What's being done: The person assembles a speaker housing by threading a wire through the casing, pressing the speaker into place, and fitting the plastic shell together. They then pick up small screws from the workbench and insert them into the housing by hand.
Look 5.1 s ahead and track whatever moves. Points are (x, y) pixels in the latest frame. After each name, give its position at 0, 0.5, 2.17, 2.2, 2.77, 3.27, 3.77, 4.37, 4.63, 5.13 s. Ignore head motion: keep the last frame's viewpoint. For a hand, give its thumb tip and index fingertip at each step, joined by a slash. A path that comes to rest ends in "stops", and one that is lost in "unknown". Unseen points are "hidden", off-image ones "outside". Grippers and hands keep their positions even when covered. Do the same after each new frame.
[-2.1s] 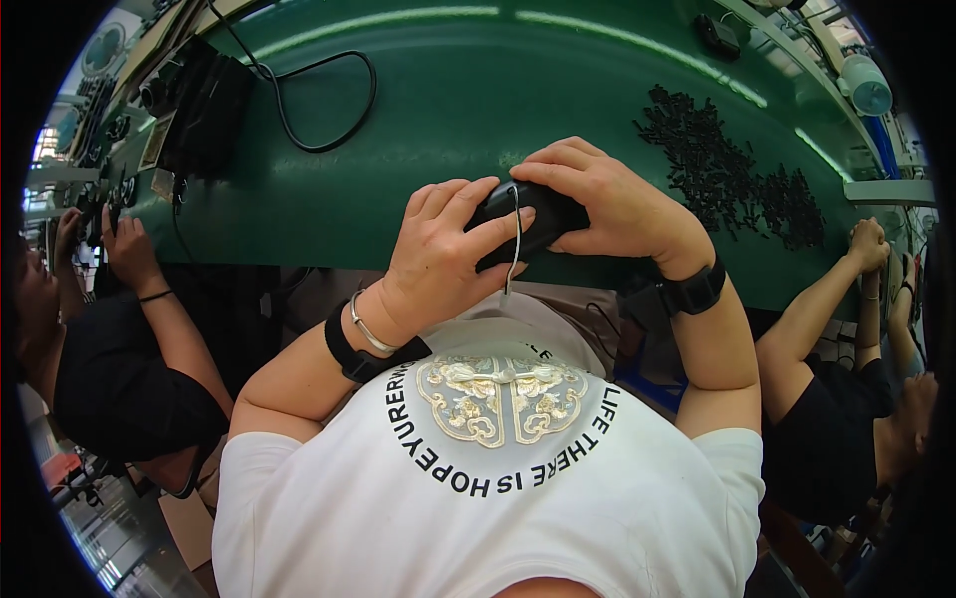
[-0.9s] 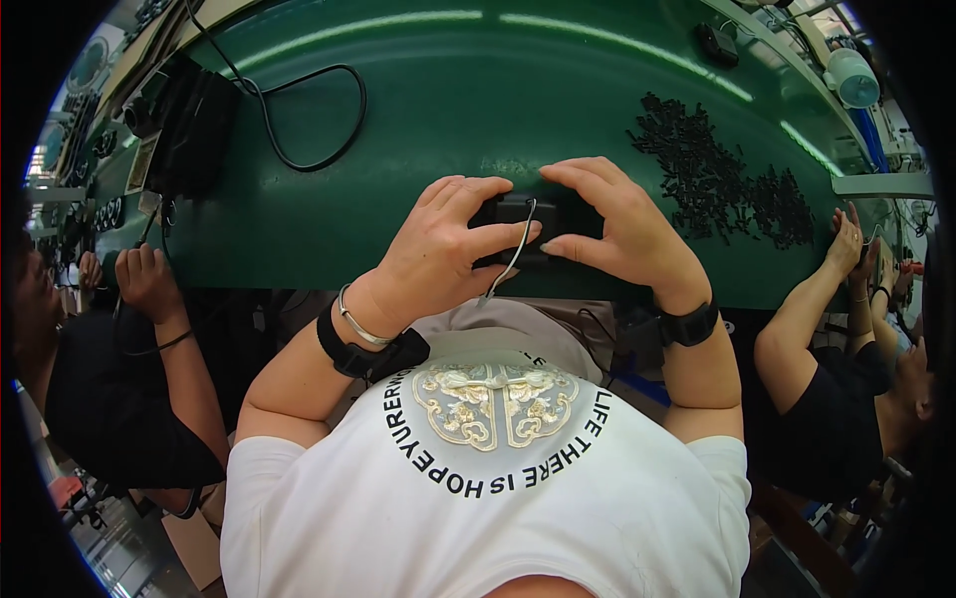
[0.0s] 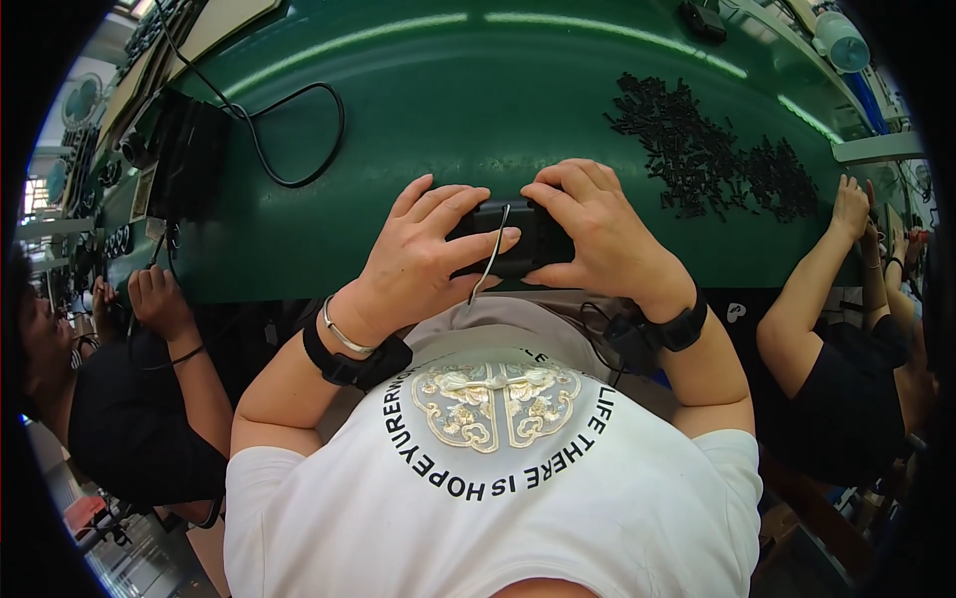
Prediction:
black speaker housing with white wire: (511, 236) (514, 225) (491, 153) (490, 151) (498, 152) stops
small black screw: hidden hidden hidden hidden hidden (561, 113) (539, 113) hidden hidden hidden
small black screw: hidden hidden hidden hidden hidden hidden hidden hidden (594, 139) (532, 171)
left hand: (482, 276)/(513, 237) (492, 267)/(520, 225) (485, 195)/(511, 149) (484, 196)/(511, 149) (484, 195)/(514, 145) (482, 194)/(517, 143) unknown
right hand: (539, 270)/(527, 188) (530, 259)/(524, 179) (501, 118)/(501, 111) (501, 118)/(501, 110) (605, 113)/(611, 105) (569, 115)/(568, 110) (547, 110)/(546, 102) (622, 131)/(625, 122) (598, 143)/(599, 135) (541, 176)/(540, 163)

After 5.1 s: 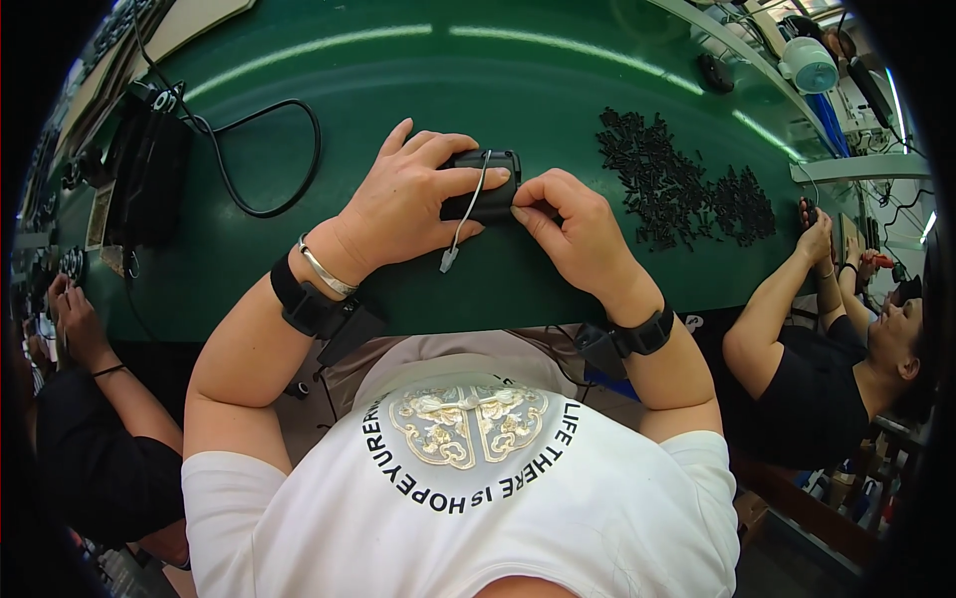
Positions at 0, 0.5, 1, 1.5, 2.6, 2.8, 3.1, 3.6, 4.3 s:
small black screw: hidden (602, 164) (507, 211) hidden hidden hidden hidden hidden hidden
small black screw: hidden hidden hidden hidden (605, 149) (580, 138) (455, 142) hidden hidden
right hand: (521, 211)/(520, 198) (616, 164)/(618, 161) (519, 215)/(517, 205) (480, 208)/(477, 200) (611, 151)/(620, 151) (586, 134)/(596, 134) (469, 142)/(480, 132) (463, 142)/(475, 132) (530, 106)/(530, 105)

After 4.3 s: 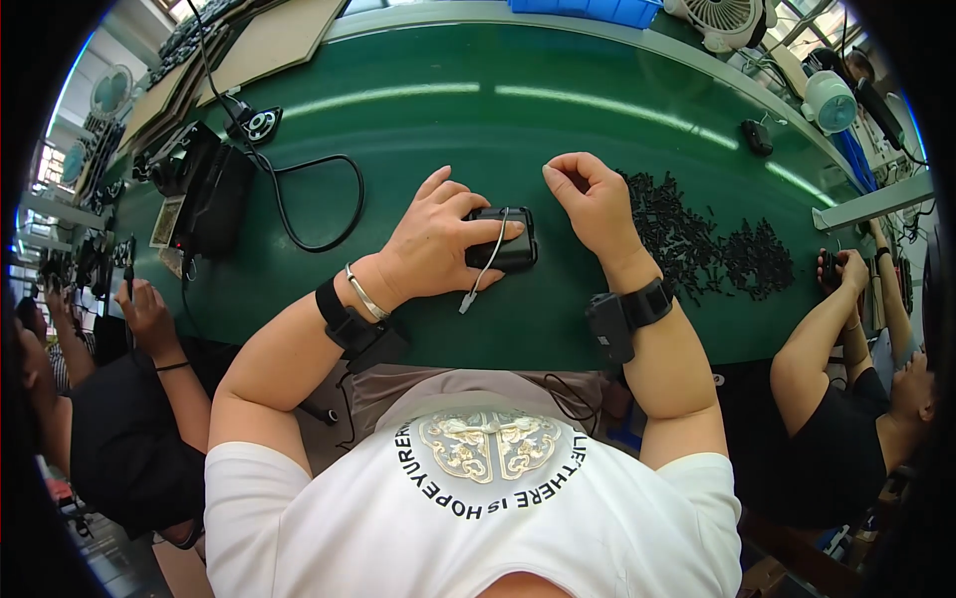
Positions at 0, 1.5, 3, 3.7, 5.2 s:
black speaker housing with white wire: (499, 238) (565, 70) (597, 73) stops
left hand: (487, 270)/(519, 226) (558, 74)/(558, 67) (526, 58)/(536, 49) (563, 196)/(566, 174) (565, 209)/(568, 178)
right hand: (547, 170)/(548, 169) (520, 197)/(522, 193) (524, 189)/(526, 185) (529, 205)/(525, 196) (537, 211)/(530, 202)

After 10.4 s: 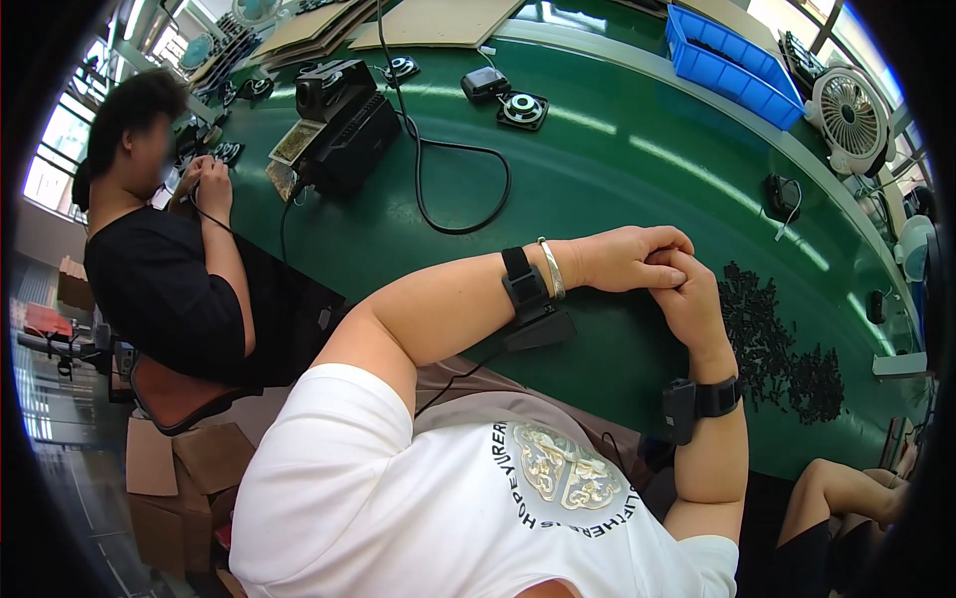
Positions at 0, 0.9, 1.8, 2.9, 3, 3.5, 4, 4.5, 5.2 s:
round speaker on black square plate: (400, 69) (400, 69) (400, 69) hidden hidden (446, 64) (541, 130) (622, 322) (608, 327)
black plastic shell with white wire: hidden hidden hidden hidden hidden hidden hidden (537, 244) (556, 254)

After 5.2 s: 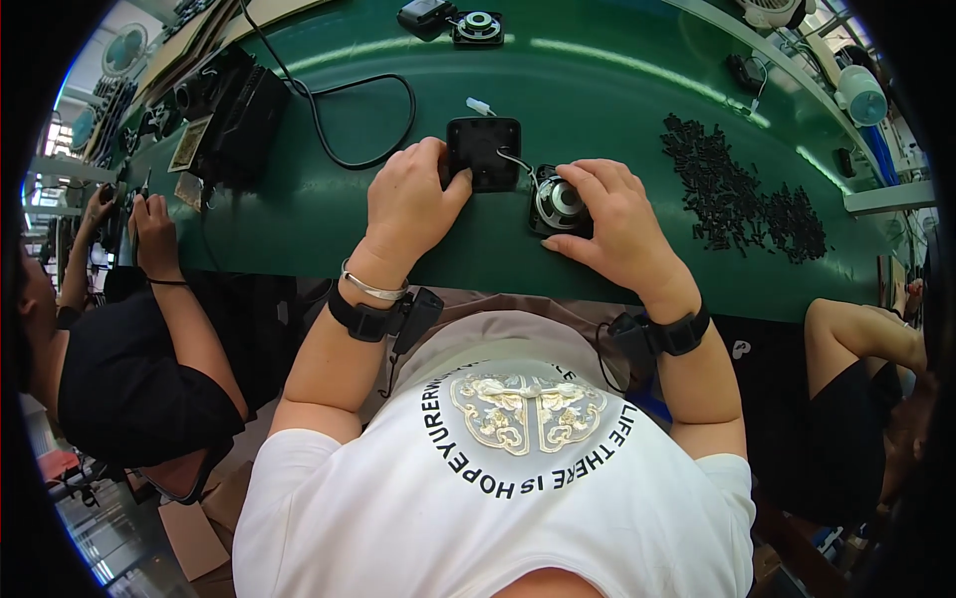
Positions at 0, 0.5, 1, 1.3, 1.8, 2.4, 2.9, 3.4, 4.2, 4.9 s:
round speaker on black square plate: (562, 203) (537, 240) (535, 248) (535, 248) (535, 248) (542, 249) (544, 256) (553, 251) (557, 246) (561, 247)
black plastic shell with white wire: (482, 154) (504, 184) (562, 210) (559, 215) (557, 225) (558, 235) (560, 242) (567, 232) stops
left hand: (461, 171)/(439, 153) (490, 184)/(496, 159) (550, 228)/(563, 171) (539, 194)/(544, 170) (548, 160)/(548, 146) (528, 261)/(542, 168) (535, 268)/(569, 165) (529, 259)/(561, 157) (528, 258)/(556, 156) (536, 247)/(546, 195)
right hand: (559, 245)/(558, 162) (529, 273)/(548, 190) (550, 252)/(570, 167) (559, 255)/(567, 169) (552, 272)/(559, 189) (552, 276)/(558, 194) (560, 283)/(560, 201) (573, 272)/(567, 200) (584, 273)/(564, 202) (575, 274)/(555, 202)

